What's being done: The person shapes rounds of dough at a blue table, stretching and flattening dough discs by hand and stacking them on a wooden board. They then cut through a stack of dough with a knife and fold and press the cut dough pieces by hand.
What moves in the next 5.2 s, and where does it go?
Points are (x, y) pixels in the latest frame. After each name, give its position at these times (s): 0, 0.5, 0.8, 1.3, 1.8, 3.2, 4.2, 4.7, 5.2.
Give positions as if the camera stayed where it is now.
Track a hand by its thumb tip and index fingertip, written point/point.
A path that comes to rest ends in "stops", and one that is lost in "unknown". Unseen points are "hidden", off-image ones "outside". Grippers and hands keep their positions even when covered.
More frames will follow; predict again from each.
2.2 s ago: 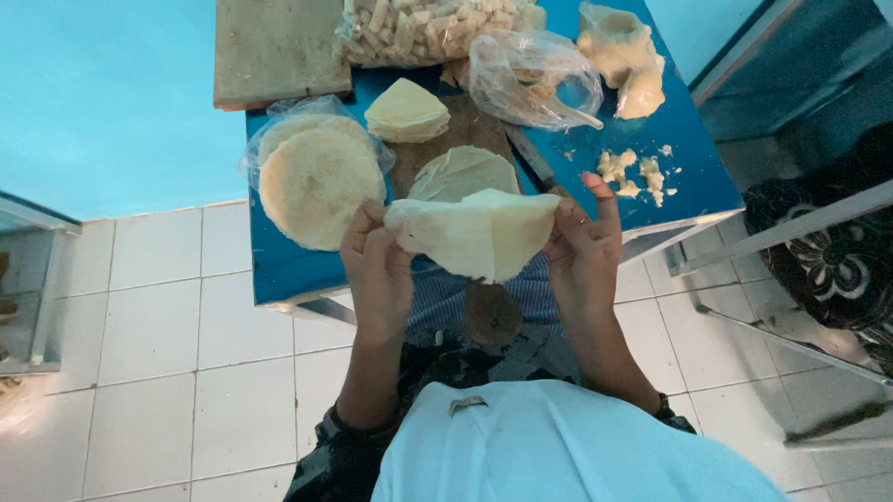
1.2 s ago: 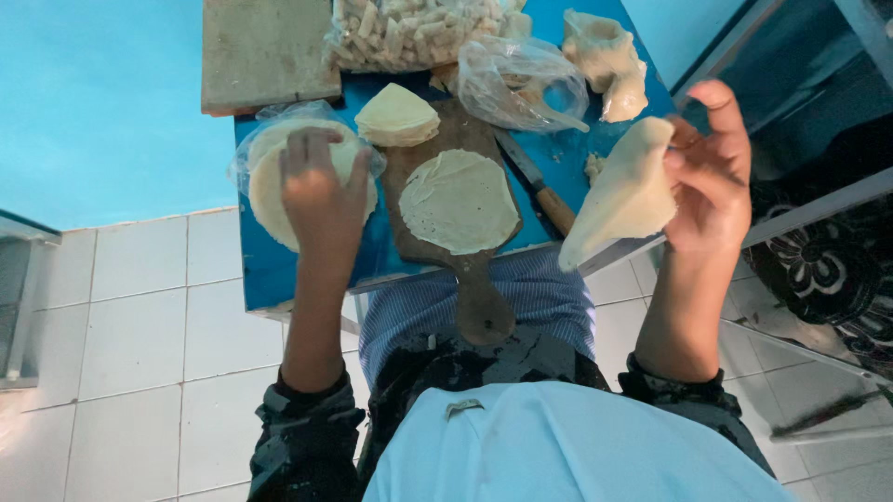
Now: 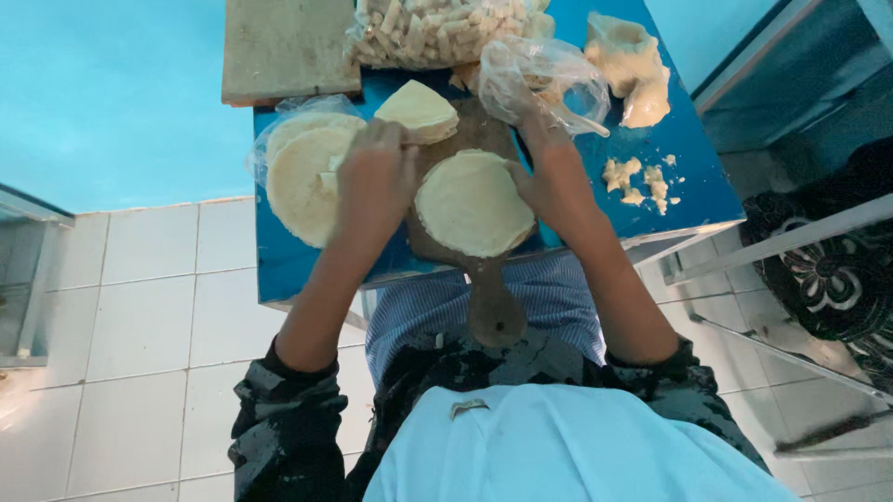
thin round dough sheet: (335, 170) (399, 171) (481, 261) (480, 161) (479, 193) stops
thick layered dough round: hidden hidden hidden hidden hidden (461, 213) (472, 234) (451, 222) (347, 154)
pale round dough sheet: hidden hidden hidden hidden hidden (466, 216) (480, 237) (509, 221) (668, 211)
thin round dough sheet: hidden hidden hidden hidden hidden (469, 217) (483, 237) (514, 221) (670, 212)
left hand: (413, 154)/(403, 144) (403, 158)/(397, 150) (477, 202)/(479, 196) (457, 206)/(456, 200) (411, 219)/(389, 194) (489, 251)/(467, 232) (476, 244)/(470, 230) (414, 223)/(414, 215) (315, 152)/(320, 147)
right hand: (508, 164)/(521, 102) (484, 193)/(484, 132) (498, 232)/(490, 137) (522, 199)/(520, 169) (539, 260)/(517, 234) (493, 272)/(519, 201) (518, 243)/(537, 188) (550, 222)/(590, 170) (685, 202)/(741, 172)

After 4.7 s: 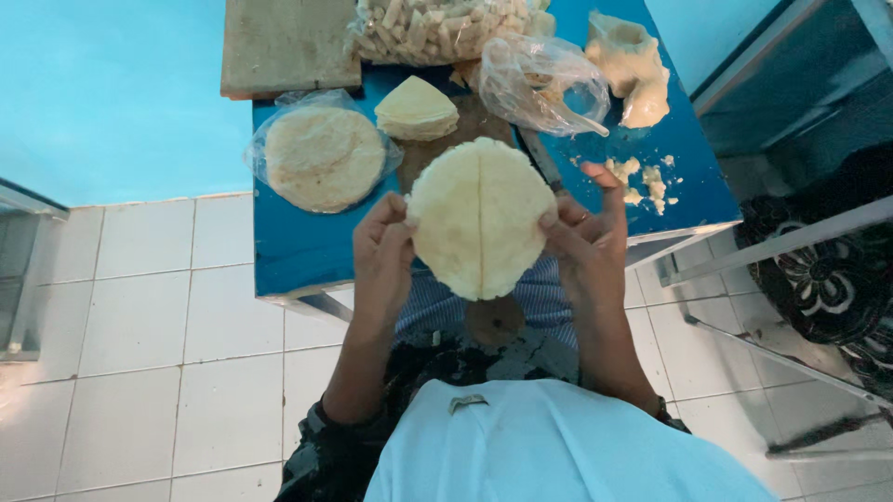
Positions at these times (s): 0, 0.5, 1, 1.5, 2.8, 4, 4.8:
thick layered dough round: (449, 219) (346, 149) (339, 162) stops
pale round dough sheet: (508, 219) (666, 210) (623, 214) (484, 229) (482, 238) (477, 258) (448, 251)
thin round dough sheet: (512, 219) (668, 212) (625, 216) (489, 233) (489, 242) (490, 265) (513, 252)
left hand: (412, 219)/(412, 211) (314, 146)/(319, 141) (310, 174)/(287, 158) (454, 236)/(468, 229) (495, 262)/(472, 257) (491, 261)/(485, 239) (435, 246)/(434, 220)
right hand: (549, 220)/(589, 169) (683, 203)/(739, 173) (639, 190)/(698, 164) (490, 264)/(519, 207) (501, 265)/(509, 230) (506, 270)/(525, 239) (541, 237)/(566, 198)

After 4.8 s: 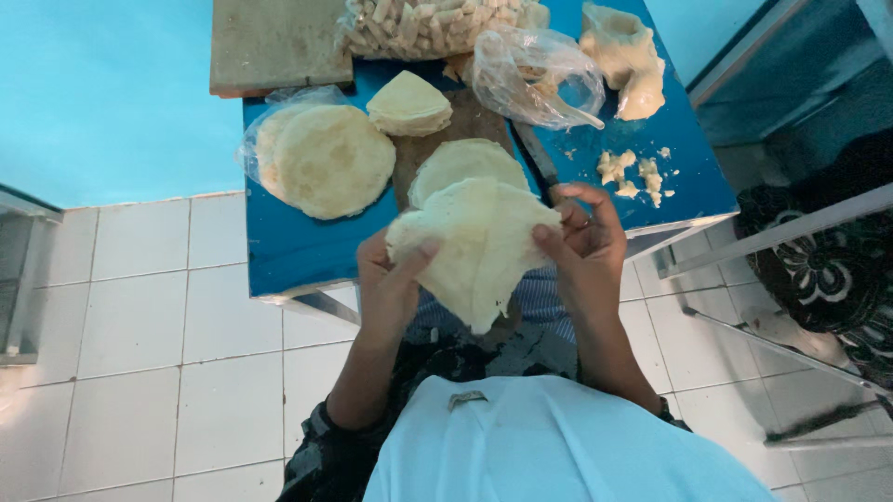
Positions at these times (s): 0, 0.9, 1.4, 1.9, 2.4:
pale round dough sheet: (444, 248) (334, 186) (334, 186) (334, 186) (365, 194)
thin round dough sheet: (509, 248) (542, 260) (490, 135) (474, 194) (472, 194)
left hand: (431, 243)/(430, 217) (464, 209)/(451, 150) (448, 164)/(448, 157) (422, 230)/(430, 219) (355, 167)/(340, 157)
right hand: (538, 232)/(562, 192) (575, 229)/(584, 167) (533, 167)/(538, 137) (515, 242)/(496, 228) (526, 239)/(507, 221)

